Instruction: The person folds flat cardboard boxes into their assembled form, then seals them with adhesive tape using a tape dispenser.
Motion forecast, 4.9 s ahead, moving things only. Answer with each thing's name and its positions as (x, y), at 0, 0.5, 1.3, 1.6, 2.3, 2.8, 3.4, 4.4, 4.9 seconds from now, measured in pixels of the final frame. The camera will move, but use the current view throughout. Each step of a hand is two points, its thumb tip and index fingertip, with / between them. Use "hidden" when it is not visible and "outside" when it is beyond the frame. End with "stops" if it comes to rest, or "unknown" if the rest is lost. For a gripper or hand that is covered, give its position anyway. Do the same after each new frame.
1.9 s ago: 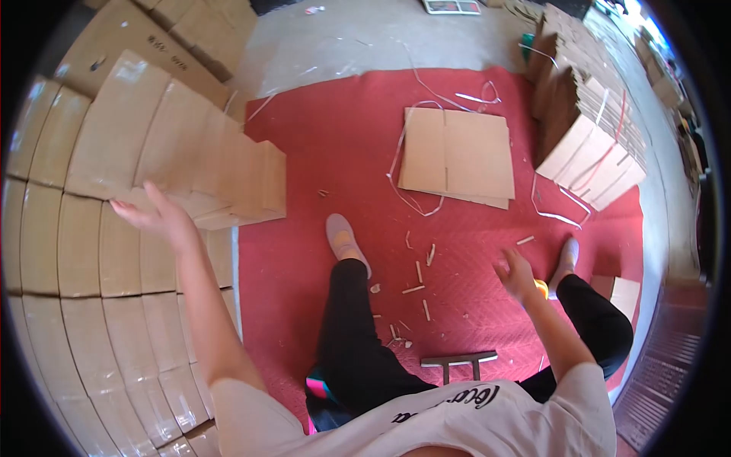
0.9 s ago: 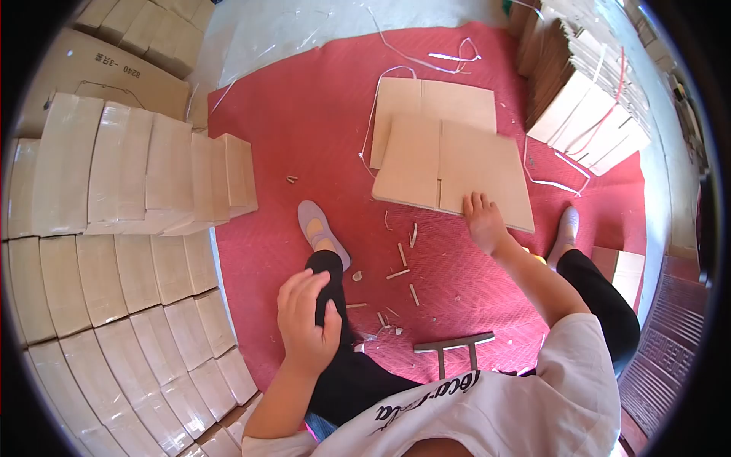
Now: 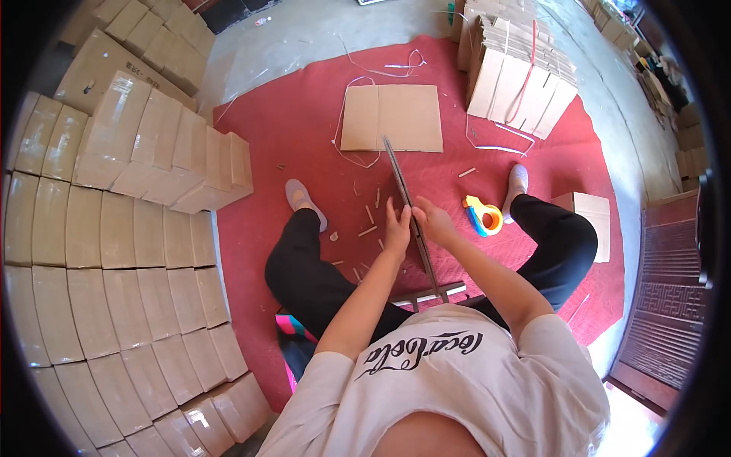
brown cardboard box: (410, 215) (436, 212) (403, 209) (390, 203) (385, 203) (380, 205) (379, 207) (377, 222) (380, 218)
left hand: (408, 206)/(392, 197) (414, 200)/(391, 169) (367, 196)/(352, 162) (356, 177)/(358, 165) (393, 223)/(370, 181) (378, 242)/(375, 192) (383, 236)/(375, 189) (377, 196)/(383, 178) (357, 197)/(334, 182)
right hand: (415, 208)/(419, 197) (448, 196)/(452, 172) (403, 155)/(397, 152) (397, 171)/(394, 165) (413, 234)/(417, 235) (403, 211)/(403, 186) (417, 216)/(417, 187) (391, 223)/(399, 188) (386, 229)/(394, 195)

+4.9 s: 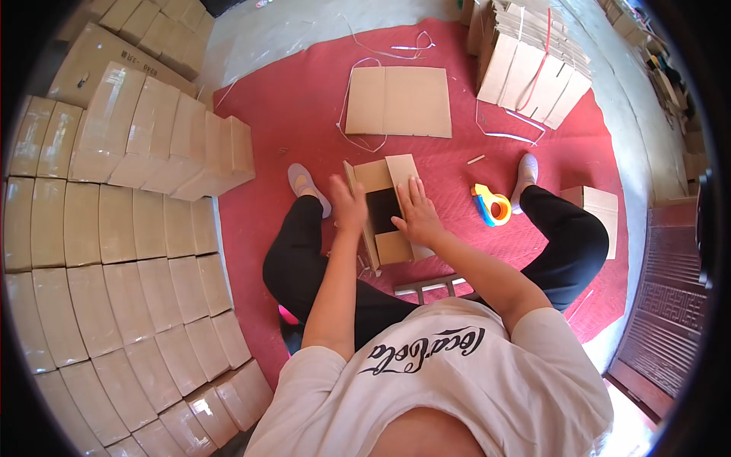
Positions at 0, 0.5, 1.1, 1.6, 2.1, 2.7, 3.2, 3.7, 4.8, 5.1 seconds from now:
brown cardboard box: (388, 213) (400, 213) (401, 216) (402, 218) (401, 218) (400, 219) (419, 212) (411, 214) (419, 211) (416, 211)
blue and orange tape dispenser: (490, 206) (490, 206) (490, 206) (490, 206) (490, 206) (490, 206) (490, 206) (490, 206) (429, 163) (406, 166)
left hand: (363, 186)/(339, 169) (410, 199)/(381, 179) (402, 201)/(384, 180) (401, 202)/(391, 190) (392, 206)/(357, 194) (415, 221)/(384, 201) (430, 211)/(415, 185) (431, 205)/(409, 183) (423, 204)/(414, 183) (423, 202)/(411, 187)
right hand: (393, 220)/(402, 184) (406, 219)/(402, 194) (376, 166)/(366, 153) (368, 177)/(366, 171) (379, 169)/(380, 163) (383, 170)/(390, 168) (418, 158)/(425, 156) (408, 161)/(414, 159) (432, 169)/(435, 163) (404, 173)/(415, 169)

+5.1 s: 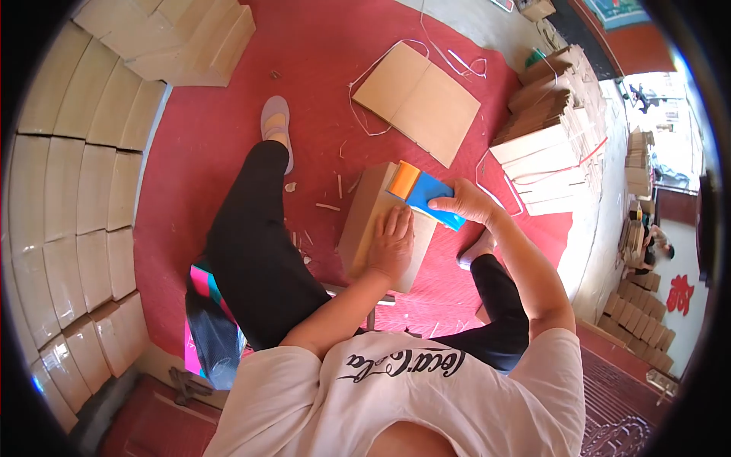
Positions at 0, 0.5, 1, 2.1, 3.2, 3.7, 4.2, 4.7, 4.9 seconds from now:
blue and orange tape dispenser: (428, 195) (421, 194) (423, 194) (436, 200) (434, 199) (437, 204) (440, 203) (439, 202) (455, 209)
left hand: (412, 233)/(411, 211) (372, 169)/(387, 172) (383, 173)/(391, 175) (371, 173)/(370, 175) (370, 187)/(355, 177) (418, 224)/(374, 202) (420, 227)/(394, 204) (411, 220)/(384, 201) (408, 221)/(386, 201)
right hand: (429, 206)/(433, 202) (419, 203)/(424, 198) (419, 205)/(426, 200) (430, 207)/(443, 201) (423, 201)/(444, 197) (425, 208)/(439, 196) (427, 207)/(438, 197) (427, 206)/(438, 196) (450, 218)/(456, 204)

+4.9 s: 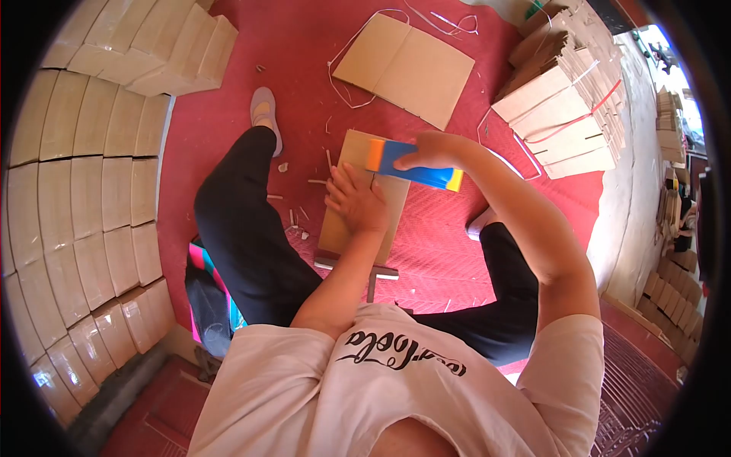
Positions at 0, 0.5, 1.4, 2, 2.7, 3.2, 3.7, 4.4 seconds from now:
brown cardboard box: (367, 198) (366, 197) (367, 197) (366, 197) (369, 196) (367, 195) (372, 199) (393, 195)
blue and orange tape dispenser: (413, 163) (432, 173) (451, 180) (445, 180) (428, 150) (445, 123) (442, 136) (462, 172)
left hand: (374, 183)/(344, 165) (378, 186)/(350, 165) (405, 198)/(363, 166) (404, 198)/(364, 164) (408, 198)/(361, 165) (380, 174)/(341, 152) (352, 138)/(366, 145) (387, 134)/(370, 121)
right hand: (396, 171)/(417, 158) (418, 177)/(439, 168) (450, 184)/(461, 178) (435, 183)/(451, 177) (411, 151)/(423, 165) (419, 132)/(438, 140) (426, 140)/(433, 149) (466, 187)/(471, 178)

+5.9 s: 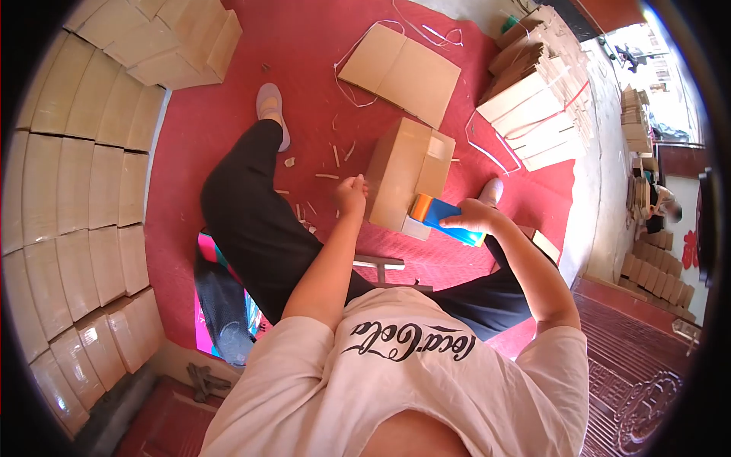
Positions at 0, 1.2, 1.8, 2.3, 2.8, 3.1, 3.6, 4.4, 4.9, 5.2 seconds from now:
brown cardboard box: (410, 178) (413, 177) (411, 184) (410, 182) (408, 182) (405, 182) (405, 180) (410, 177) (425, 199) (418, 189)
blue and orange tape dispenser: (448, 219) (447, 214) (457, 221) (483, 228) (478, 231) (452, 223) (436, 202) (466, 145) (499, 207) (484, 218)
left hand: (361, 174)/(366, 182) (406, 213)/(384, 188) (428, 232)/(392, 195) (426, 231)/(399, 192) (428, 231)/(402, 190) (427, 231)/(402, 191) (430, 230)/(401, 190) (413, 229)/(399, 179) (386, 226)/(428, 181) (435, 196)/(427, 176)
right hand: (442, 226)/(461, 222) (437, 218)/(457, 212) (450, 227)/(457, 215) (483, 234)/(487, 229) (477, 235)/(483, 231) (446, 223)/(452, 222) (422, 198)/(430, 211) (468, 151)/(467, 143) (501, 216)/(495, 210) (494, 229)/(486, 216)

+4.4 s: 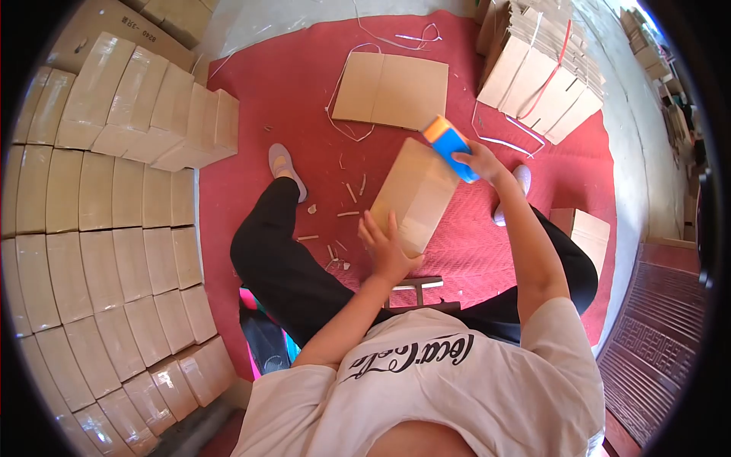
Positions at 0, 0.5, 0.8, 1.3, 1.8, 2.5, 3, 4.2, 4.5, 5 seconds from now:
brown cardboard box: (413, 198) (436, 215) (428, 206) (428, 206) (428, 206) (428, 206) (422, 215) (429, 211) stops
blue and orange tape dispenser: (452, 150) (498, 207) (473, 228) (425, 242) (406, 233) (423, 215) (413, 215) (424, 211) (458, 208) (515, 208)
left hand: (417, 252)/(383, 210) (387, 256)/(416, 202) (415, 219)/(409, 200) (383, 216)/(397, 218) (369, 214)/(376, 217) (344, 208)/(351, 214) (374, 209)/(374, 218) (387, 192)/(372, 180) (386, 193)/(370, 178) (386, 191)/(376, 181)
right hand: (453, 156)/(454, 147) (500, 218)/(496, 212) (482, 239)/(479, 224) (434, 258)/(438, 241) (409, 246)/(423, 231) (410, 223)/(431, 209) (396, 223)/(424, 209) (406, 218)/(434, 209) (447, 214)/(468, 207) (513, 213)/(509, 203)

